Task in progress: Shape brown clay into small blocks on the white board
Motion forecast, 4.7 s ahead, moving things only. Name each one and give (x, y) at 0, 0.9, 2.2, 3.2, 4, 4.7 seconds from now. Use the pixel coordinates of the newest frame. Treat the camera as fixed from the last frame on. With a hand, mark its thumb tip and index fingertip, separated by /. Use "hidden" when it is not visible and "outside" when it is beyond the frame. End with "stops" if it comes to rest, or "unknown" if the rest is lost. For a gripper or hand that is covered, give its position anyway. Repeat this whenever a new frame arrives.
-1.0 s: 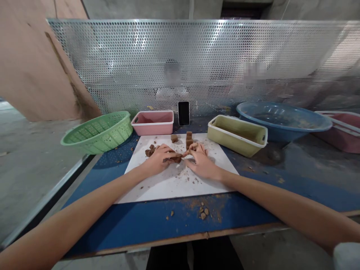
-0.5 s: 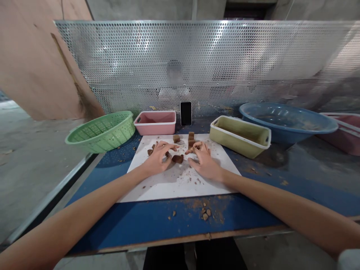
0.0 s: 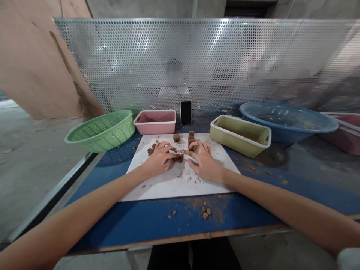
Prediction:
left hand: (168, 158)/(181, 159) (168, 159)/(180, 160) (183, 158)/(181, 148) (177, 161)/(180, 151) (181, 159)/(177, 149) (181, 160)/(178, 151)
right hand: (188, 160)/(182, 155) (189, 162)/(180, 155) (189, 162)/(181, 157) (191, 159)/(187, 160) (187, 162)/(182, 162) (187, 162)/(181, 162)

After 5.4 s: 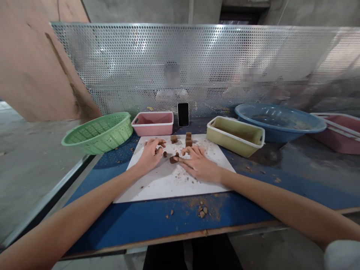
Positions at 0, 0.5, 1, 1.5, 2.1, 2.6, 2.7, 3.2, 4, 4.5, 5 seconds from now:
small brown clay lump: (165, 154) (165, 154) (165, 154) (165, 154) (163, 154) (165, 152) (166, 152) (164, 149) (164, 151) (162, 147) (162, 148)
left hand: (161, 148)/(166, 145) (158, 146)/(162, 144) (159, 148)/(163, 146) (160, 149)/(164, 147) (168, 154)/(167, 153) (168, 154)/(166, 155) (167, 154)/(166, 155) (162, 150)/(166, 150) (171, 151)/(169, 151) (164, 147)/(166, 144) (161, 147)/(167, 145)
right hand: (181, 164)/(173, 160) (180, 166)/(171, 162) (179, 164)/(172, 159) (177, 168)/(171, 160) (182, 162)/(174, 150) (183, 159)/(177, 153) stops

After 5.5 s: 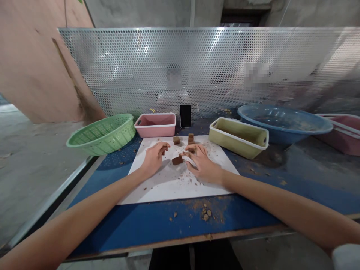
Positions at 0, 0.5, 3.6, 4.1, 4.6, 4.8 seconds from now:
left hand: (163, 148)/(169, 147) (175, 159)/(174, 157) unknown

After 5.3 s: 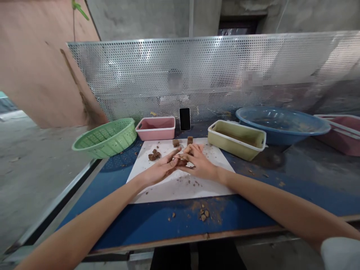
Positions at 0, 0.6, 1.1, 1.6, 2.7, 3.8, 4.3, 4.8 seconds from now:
left hand: (180, 160)/(185, 148) (180, 160)/(181, 150) (180, 160)/(179, 152) (179, 161)/(179, 151) (180, 162)/(180, 151) (178, 161)/(179, 152) (180, 162)/(179, 153) (180, 159)/(176, 153)

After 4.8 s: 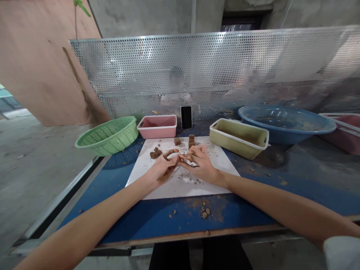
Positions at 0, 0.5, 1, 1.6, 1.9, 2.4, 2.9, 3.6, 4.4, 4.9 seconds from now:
right hand: (180, 162)/(178, 158) (180, 159)/(181, 157) (179, 161)/(179, 157) (181, 159)/(178, 153) (179, 161)/(180, 153) (180, 160)/(178, 154) (180, 161)/(179, 158) (180, 160)/(178, 156) (180, 158)/(179, 155) (211, 124)/(219, 116)

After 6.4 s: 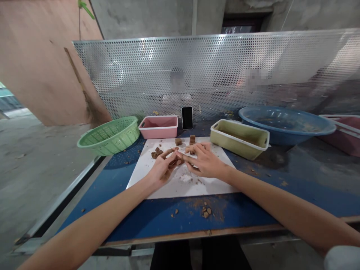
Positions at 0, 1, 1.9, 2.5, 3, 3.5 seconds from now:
left hand: (179, 151)/(177, 149) (181, 152)/(182, 151) (184, 156)/(179, 150) (173, 149)/(173, 148) (168, 148)/(167, 147) (170, 150)/(169, 148)
right hand: (187, 162)/(180, 156) (183, 159)/(183, 154) (183, 160)/(181, 155) (190, 154)/(191, 161) (189, 152)/(189, 157) (187, 155)/(186, 149)

